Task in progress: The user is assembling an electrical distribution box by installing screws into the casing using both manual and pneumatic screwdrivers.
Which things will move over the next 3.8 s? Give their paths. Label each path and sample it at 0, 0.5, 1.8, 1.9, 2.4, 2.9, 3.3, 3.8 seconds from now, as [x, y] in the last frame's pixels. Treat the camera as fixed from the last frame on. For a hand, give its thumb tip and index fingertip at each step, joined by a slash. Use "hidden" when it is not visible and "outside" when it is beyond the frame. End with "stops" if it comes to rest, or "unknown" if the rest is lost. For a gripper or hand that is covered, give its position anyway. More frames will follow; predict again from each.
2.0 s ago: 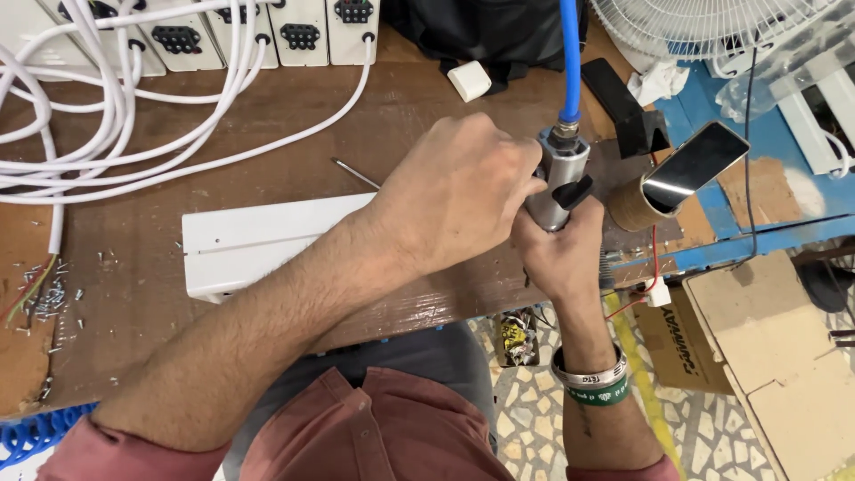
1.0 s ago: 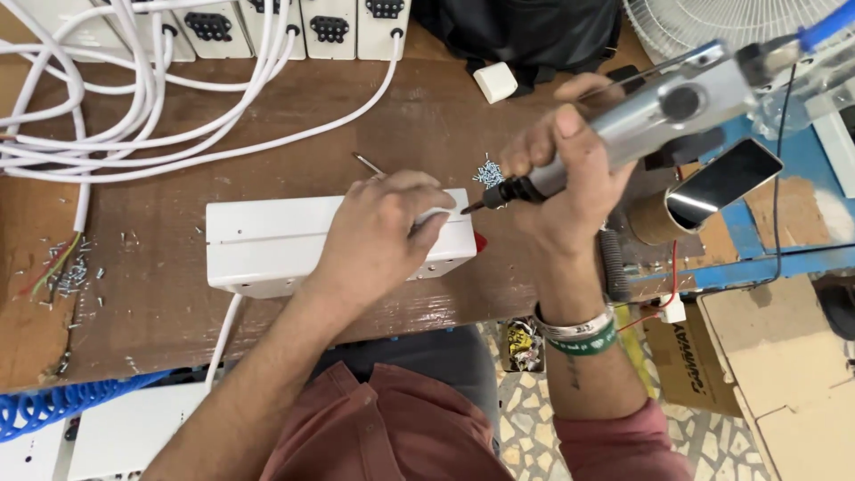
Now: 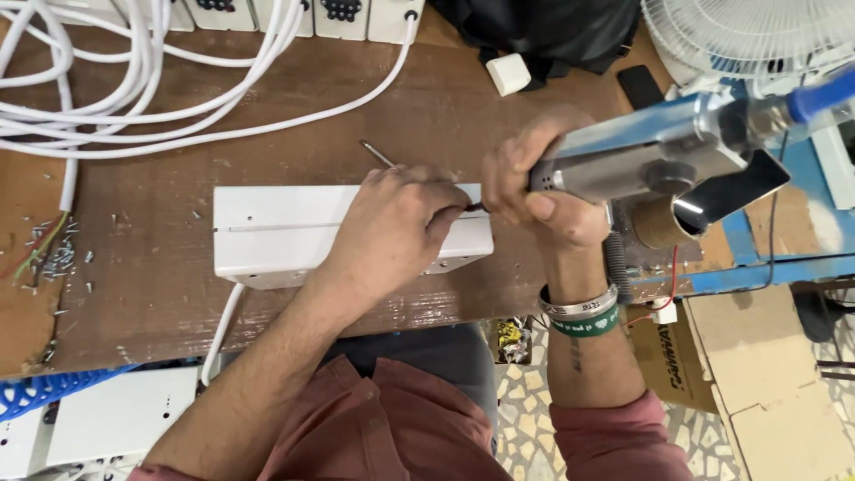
silver pneumatic screwdriver: [625, 154] [636, 133] [597, 125] [585, 121] [753, 236] [705, 274] [692, 255] [717, 245]
white metal box casing: [347, 234] [345, 229] [346, 228] [348, 229] [366, 217] stops
left hand: [451, 213]/[454, 212] [450, 209]/[456, 208] [446, 202]/[458, 203] [449, 203]/[460, 201] [483, 145]/[487, 140] [478, 146]/[474, 147] [489, 154]/[479, 155] [527, 94]/[521, 84]
right hand: [540, 206]/[524, 160] [553, 135]/[564, 104] [501, 154]/[514, 118] [492, 148]/[512, 108] [712, 224]/[705, 208] [661, 270]/[663, 247] [655, 256]/[659, 238] [652, 248]/[654, 224]

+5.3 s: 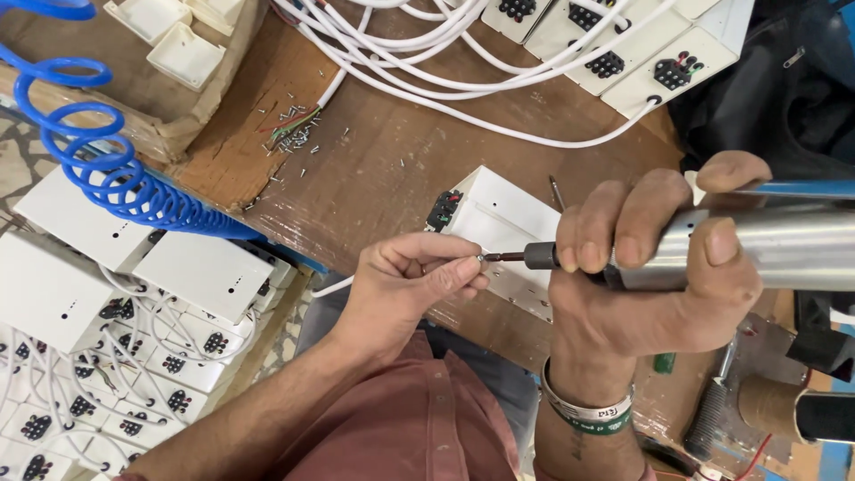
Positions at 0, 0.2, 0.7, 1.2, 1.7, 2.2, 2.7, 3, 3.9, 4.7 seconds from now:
silver pneumatic screwdriver: [728, 247] [726, 248] [719, 252] [739, 267] [771, 247] [734, 173] [701, 145] [707, 150] [736, 158] [705, 139]
white metal box casing: [528, 234] [528, 234] [528, 234] [528, 234] [528, 234] [558, 267] stops
small silver screw: [478, 257] [477, 255] [479, 258] [492, 270] [513, 252] [525, 199] [506, 197] [504, 191] [523, 202] [509, 191]
left hand: [465, 267]/[475, 253] [463, 266]/[473, 252] [466, 264]/[477, 254] [477, 268]/[485, 243] [490, 251]/[470, 171] [518, 288]/[510, 184] [521, 284]/[510, 182] [527, 277]/[514, 185] [516, 226]/[520, 195] [546, 258]/[519, 178]
right hand: [718, 228]/[689, 201] [718, 229]/[686, 201] [713, 235]/[683, 203] [741, 268]/[722, 220] [797, 240]/[765, 206] [700, 162]/[697, 131] [635, 145]/[635, 113] [635, 137]/[663, 103] [728, 137]/[714, 114] [655, 133]/[651, 116]

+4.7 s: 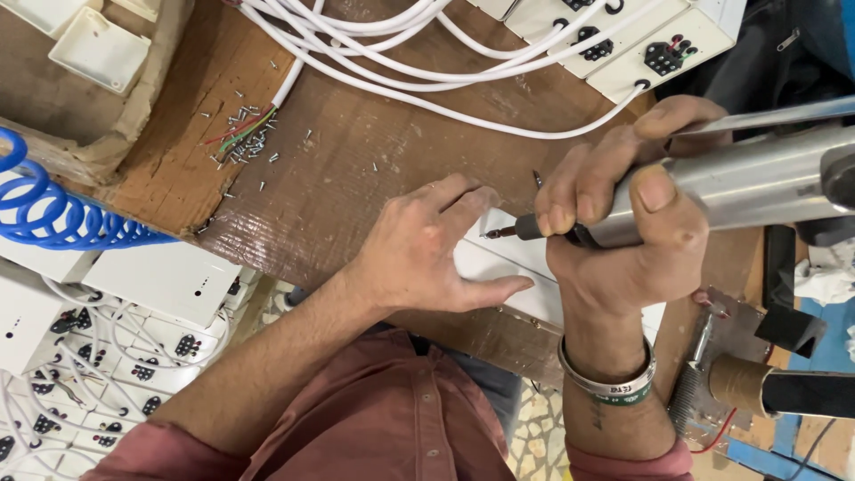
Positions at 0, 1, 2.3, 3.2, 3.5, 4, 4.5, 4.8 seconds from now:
silver pneumatic screwdriver: [708, 190] [714, 254] [719, 217] [692, 203] [723, 171] [701, 170] [854, 268] [753, 329]
white metal box casing: [537, 274] [539, 302] [533, 298] [529, 298] [530, 298] [531, 295] [567, 287] [560, 282]
left hand: [523, 286]/[491, 198] [520, 280]/[492, 205] [510, 268]/[489, 197] [511, 268]/[486, 197] [518, 270]/[489, 195] [514, 269]/[490, 199] [492, 244]/[499, 224] [482, 228]/[481, 214]
right hand: [652, 182]/[643, 151] [561, 245]/[618, 186] [567, 203]/[626, 166] [551, 191]/[608, 153] [593, 174]/[630, 134] [556, 186]/[597, 126] outside/[824, 239] [722, 323]/[733, 319]

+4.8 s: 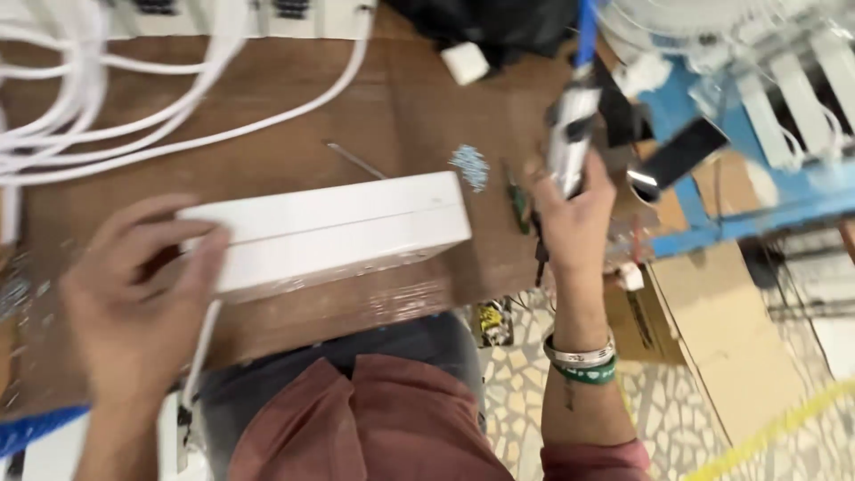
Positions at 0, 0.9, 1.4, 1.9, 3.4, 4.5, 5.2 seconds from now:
silver pneumatic screwdriver: [569, 154] [548, 203] stops
white metal box casing: [327, 234] [339, 225] [336, 228] [328, 230] [329, 232] [349, 234] [336, 235]
red-handled screwdriver: [358, 162] [471, 224] [404, 175] [246, 58] [230, 41] [489, 165] [580, 78]
left hand: [218, 236]/[208, 225] [189, 224]/[207, 223] [202, 260]/[194, 235] [205, 262]/[193, 237] [233, 227]/[196, 220] [229, 230]/[205, 216] [202, 247]/[170, 196]
right hand: [537, 166]/[550, 156] [455, 235]/[469, 201] unknown

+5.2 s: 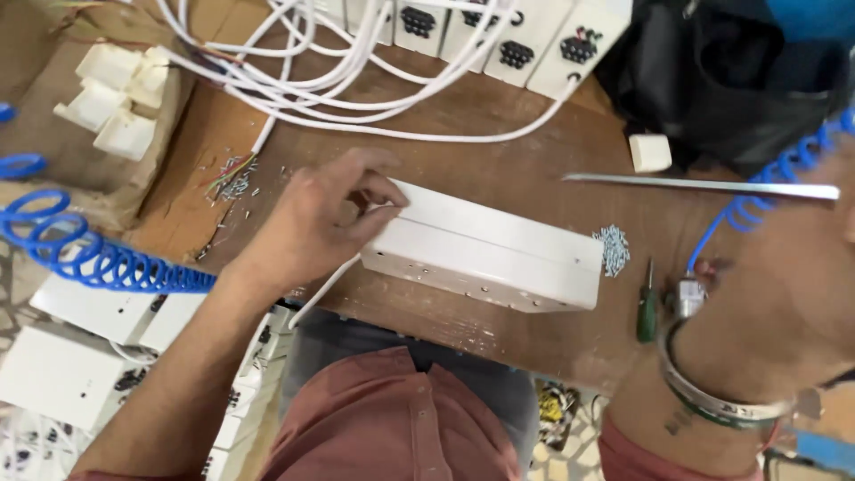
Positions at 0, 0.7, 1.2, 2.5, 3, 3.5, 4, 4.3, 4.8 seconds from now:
white metal box casing: [484, 249] [472, 245] [470, 248] [465, 244] [482, 256] stops
red-handled screwdriver: [802, 191] [486, 47] [509, 43] [449, 82] [653, 223] [606, 248] [594, 233] [669, 256] [572, 227]
left hand: [389, 211]/[391, 166] [380, 210]/[383, 168] [383, 209]/[390, 170] [404, 197]/[383, 169] [297, 198]/[306, 186] [331, 198]/[331, 177] [331, 196]/[323, 178] [397, 252]/[391, 218] [404, 265]/[409, 251]
right hand: [656, 145]/[650, 154] outside/[506, 28] outside/[516, 39] outside/[458, 32] [629, 230]/[646, 227] [592, 248]/[606, 247] [586, 243]/[605, 244] [605, 251]/[605, 243] [528, 219]/[528, 225]

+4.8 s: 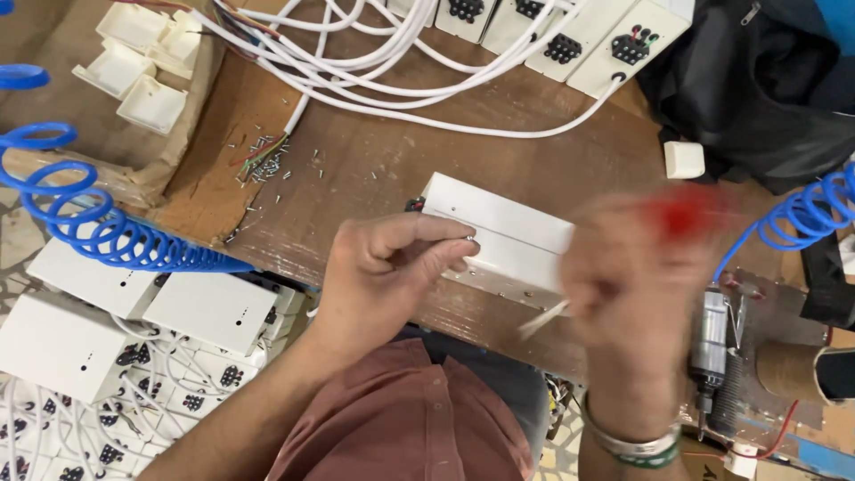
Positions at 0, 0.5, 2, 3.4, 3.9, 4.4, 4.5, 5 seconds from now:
white metal box casing: [508, 240] [508, 240] [526, 240] [523, 245] stops
red-handled screwdriver: [661, 227] [694, 247] [603, 90] [554, 109] [564, 85] [571, 98] [571, 96] [566, 102]
small silver screw: [472, 239] [460, 247] [466, 193] [439, 192] hidden hidden hidden hidden
left hand: [460, 252]/[465, 238] [446, 260]/[456, 247] [451, 201]/[460, 188] [509, 248]/[473, 184] [483, 198]/[475, 190] [486, 206]/[484, 197] stops
right hand: [611, 215]/[609, 221] outside/[811, 274] outside/[646, 66] [700, 14]/[631, 3] outside/[714, 21] outside/[713, 29] outside/[740, 24] outside/[671, 72]

